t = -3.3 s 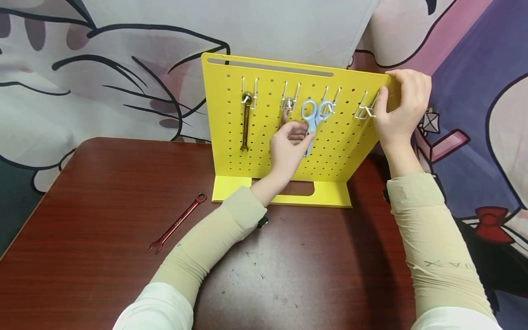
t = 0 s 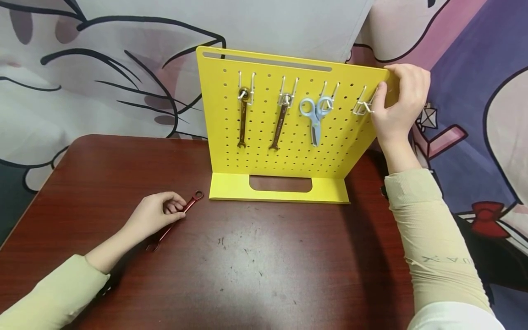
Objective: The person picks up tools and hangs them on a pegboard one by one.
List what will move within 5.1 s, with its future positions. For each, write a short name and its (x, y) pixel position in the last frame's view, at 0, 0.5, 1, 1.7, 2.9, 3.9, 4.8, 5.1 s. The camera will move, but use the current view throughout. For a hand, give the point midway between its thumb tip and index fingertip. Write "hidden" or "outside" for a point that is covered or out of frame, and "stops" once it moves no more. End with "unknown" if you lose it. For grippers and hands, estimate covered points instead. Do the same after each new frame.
red combination wrench: (175, 220) (175, 220) (175, 220) (174, 220) (173, 218) (185, 212) (227, 196) (249, 187)
left hand: (183, 211) (183, 213) (183, 211) (183, 210) (183, 211) (194, 206) (238, 188) (261, 179)

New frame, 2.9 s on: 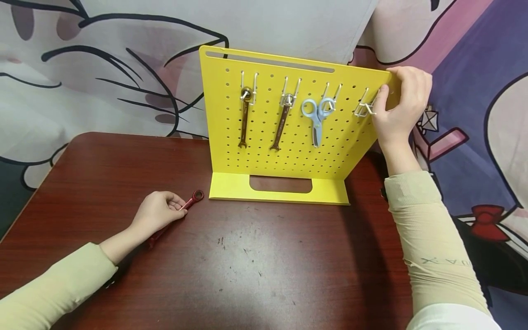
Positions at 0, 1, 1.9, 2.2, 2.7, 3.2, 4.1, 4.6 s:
red combination wrench: (176, 218) (189, 212) (234, 195) (255, 186) (299, 169) (329, 151) (346, 142) (347, 138)
left hand: (183, 210) (195, 206) (239, 188) (262, 180) (305, 163) (337, 144) (354, 134) (354, 130)

